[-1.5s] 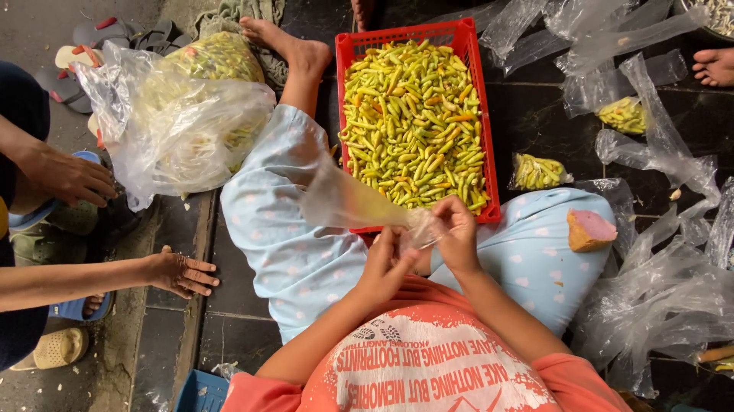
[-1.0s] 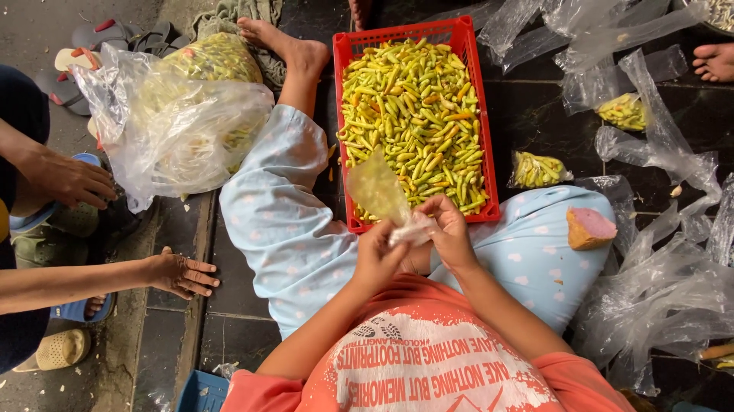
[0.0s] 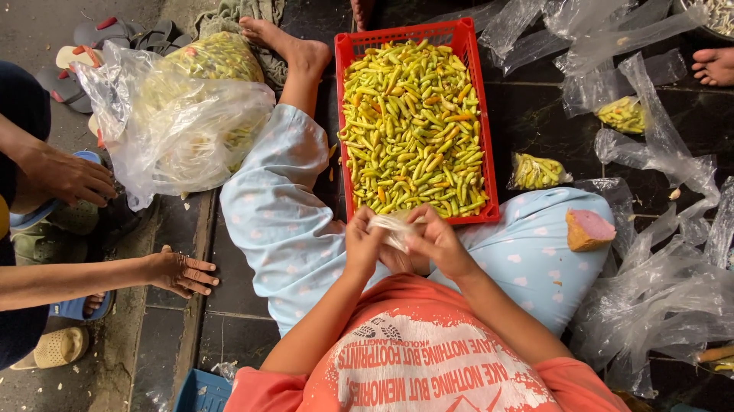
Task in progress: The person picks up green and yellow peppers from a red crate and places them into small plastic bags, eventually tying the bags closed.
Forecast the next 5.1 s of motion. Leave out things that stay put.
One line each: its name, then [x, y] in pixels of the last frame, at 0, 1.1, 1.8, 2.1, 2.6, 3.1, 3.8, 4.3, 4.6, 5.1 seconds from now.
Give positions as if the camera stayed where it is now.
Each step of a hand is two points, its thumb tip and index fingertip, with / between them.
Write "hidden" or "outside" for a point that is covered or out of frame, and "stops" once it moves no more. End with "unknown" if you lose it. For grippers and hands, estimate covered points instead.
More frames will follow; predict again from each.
small clear plastic bag: [392, 230] [379, 188] [389, 187] [389, 186] [390, 193] [390, 191] [390, 183] [383, 183] [375, 177] [378, 178]
left hand: [384, 229]/[377, 225] [382, 213]/[385, 210] [402, 213]/[397, 206] [404, 212]/[402, 209] [403, 217]/[401, 214] [404, 210]/[404, 208] [397, 206]/[393, 201] [389, 203]/[390, 202] [386, 197]/[385, 193] [386, 198]/[387, 194]
right hand: [404, 240]/[406, 219] [418, 186]/[413, 167] [402, 193]/[398, 175] [403, 201]/[390, 172] [397, 203]/[397, 185] [398, 193]/[408, 179] [396, 177]/[399, 161] [406, 180]/[382, 168] [398, 205]/[420, 154] [418, 169]/[417, 145]

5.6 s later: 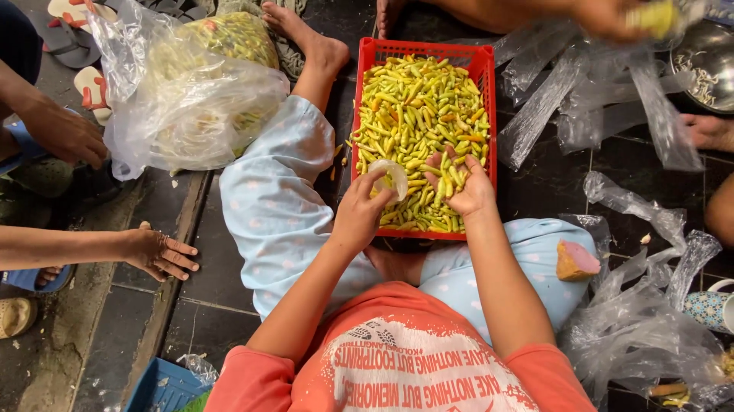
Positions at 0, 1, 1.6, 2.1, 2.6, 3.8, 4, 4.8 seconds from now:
small clear plastic bag: [388, 180] [404, 192] [406, 198] [401, 200] [404, 196] [407, 188] stops
handful of green and yellow peppers: [450, 175] [423, 174] [426, 178] hidden hidden hidden hidden hidden
handful of green and yellow peppers: hidden hidden hidden hidden hidden [456, 158] [457, 158] [416, 179]
left hand: [382, 198]/[390, 194] [403, 210]/[407, 209] [402, 215]/[404, 211] [400, 219]/[401, 215] [396, 216]/[396, 211] [397, 211]/[401, 204] [398, 211]/[402, 207] [407, 209]/[408, 207]
right hand: [466, 156]/[446, 147] [437, 157]/[420, 168] [426, 179]/[403, 183] [396, 201]/[388, 179] [435, 155]/[441, 141] [471, 138]/[458, 134] [471, 134]/[456, 134] [426, 157]/[418, 165]

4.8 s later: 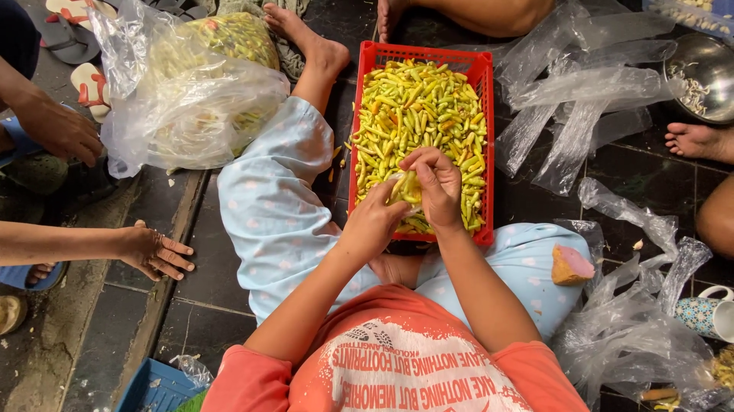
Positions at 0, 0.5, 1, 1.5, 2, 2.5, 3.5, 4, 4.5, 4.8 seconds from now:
handful of green and yellow peppers: hidden hidden hidden hidden hidden [450, 169] [414, 184] hidden hidden hidden
left hand: [403, 213]/[404, 211] [401, 216]/[403, 212] [399, 221]/[400, 218] [392, 214]/[396, 204] [394, 207]/[392, 203] [393, 208]/[395, 200] [399, 214]/[399, 213] [390, 212]/[390, 204] [392, 201]/[392, 200] [391, 194]/[392, 193]
right hand: [423, 162]/[415, 170] [416, 189]/[393, 186] [424, 200]/[418, 189] [424, 195]/[430, 162] [419, 175]/[424, 155] [460, 146]/[445, 142] [437, 153]/[415, 166] [415, 179]/[425, 158] [410, 190]/[413, 173] [418, 172]/[421, 160]

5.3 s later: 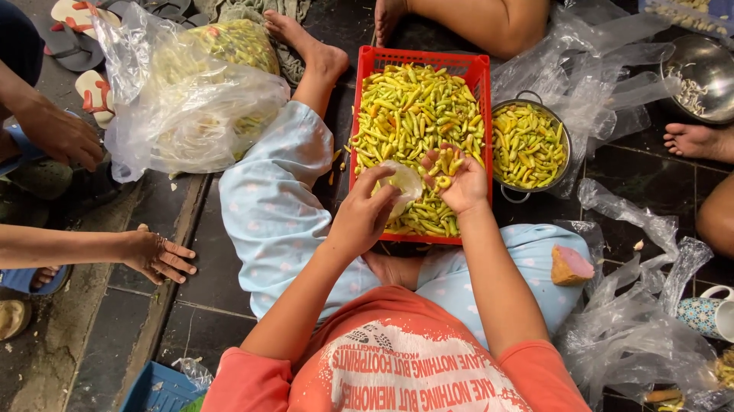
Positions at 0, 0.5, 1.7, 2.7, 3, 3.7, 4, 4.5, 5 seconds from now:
small clear plastic bag: [400, 187] [403, 189] [400, 193] [429, 275] [430, 272] [412, 221] [408, 221] [434, 288] [430, 278]
handful of green and yellow peppers: [444, 167] [458, 151] hidden hidden hidden hidden hidden hidden hidden
left hand: [393, 197]/[396, 197] [399, 204]/[401, 203] [390, 209]/[396, 208] [413, 291]/[399, 304] [413, 272]/[399, 286] [388, 241]/[408, 245] [399, 253]/[390, 263] [408, 261]/[413, 262] [407, 275]/[410, 275]
right hand: [459, 157]/[443, 143] [482, 124]/[461, 132] [403, 196]/[411, 178] [475, 252]/[462, 243] [444, 271]/[459, 264] [382, 268]/[391, 270] [415, 261]/[412, 258] [417, 247]/[416, 251] [424, 262]/[418, 263]

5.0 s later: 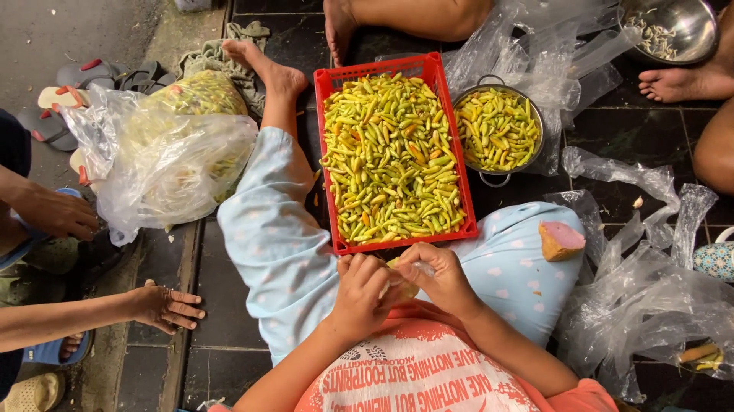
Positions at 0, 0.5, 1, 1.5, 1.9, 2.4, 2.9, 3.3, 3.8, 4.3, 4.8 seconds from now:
small clear plastic bag: [399, 283] [403, 295] [397, 268] [400, 263] [442, 256] [589, 160] [624, 180] stops
small clear plastic bag: hidden hidden hidden hidden hidden hidden [557, 185] [380, 231] [389, 172] [403, 191] [426, 204]
left hand: [387, 282]/[389, 282] [404, 277]/[402, 276] [394, 253]/[394, 244] [401, 255]/[400, 253] [389, 240]/[391, 238] [363, 243]/[363, 239] [403, 265]/[392, 215] [327, 211]/[321, 211] [398, 244]/[392, 240] [390, 251]/[392, 250] [377, 246]/[375, 242]
right hand: [400, 266]/[396, 268] [401, 281]/[402, 271] [400, 254]/[403, 254] [408, 244]/[403, 232] [452, 224]/[461, 227] [595, 182]/[613, 172] [559, 208]/[562, 214] [437, 247]/[431, 245] [399, 249]/[393, 234] [405, 241]/[402, 234] [386, 255]/[390, 237]

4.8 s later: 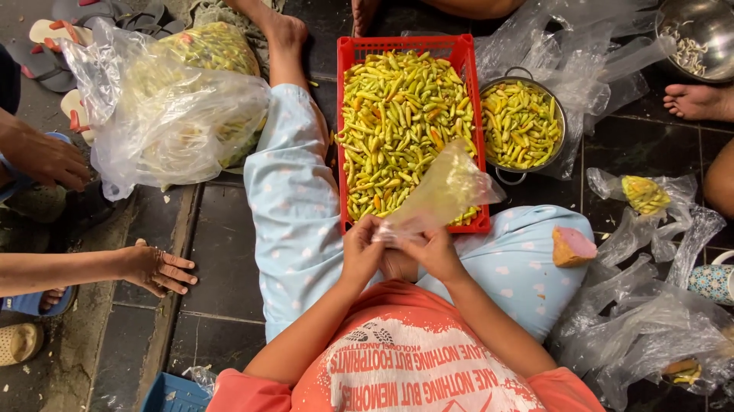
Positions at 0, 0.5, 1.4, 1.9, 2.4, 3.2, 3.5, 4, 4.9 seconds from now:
small clear plastic bag: [442, 195] [385, 218] [391, 221] [399, 229] [368, 210] [369, 195] [385, 184] [389, 182] [390, 190]
handful of green and yellow peppers: hidden hidden hidden hidden hidden [431, 152] [438, 160] [403, 178] [391, 189]
left hand: [386, 232]/[385, 228] [395, 239]/[386, 239] [375, 228]/[367, 217] [405, 265]/[403, 256] [370, 234]/[370, 235] [370, 216]/[368, 215] [388, 204]/[386, 203] [397, 206]/[395, 206] [401, 206]/[401, 205]
right hand: [393, 242]/[398, 224] [411, 227]/[416, 209] [400, 242]/[395, 245] [422, 232]/[420, 235] [362, 154]/[364, 133] [425, 129]/[417, 126] [434, 136]/[423, 141] [399, 167]/[398, 166] [393, 163]/[388, 184]

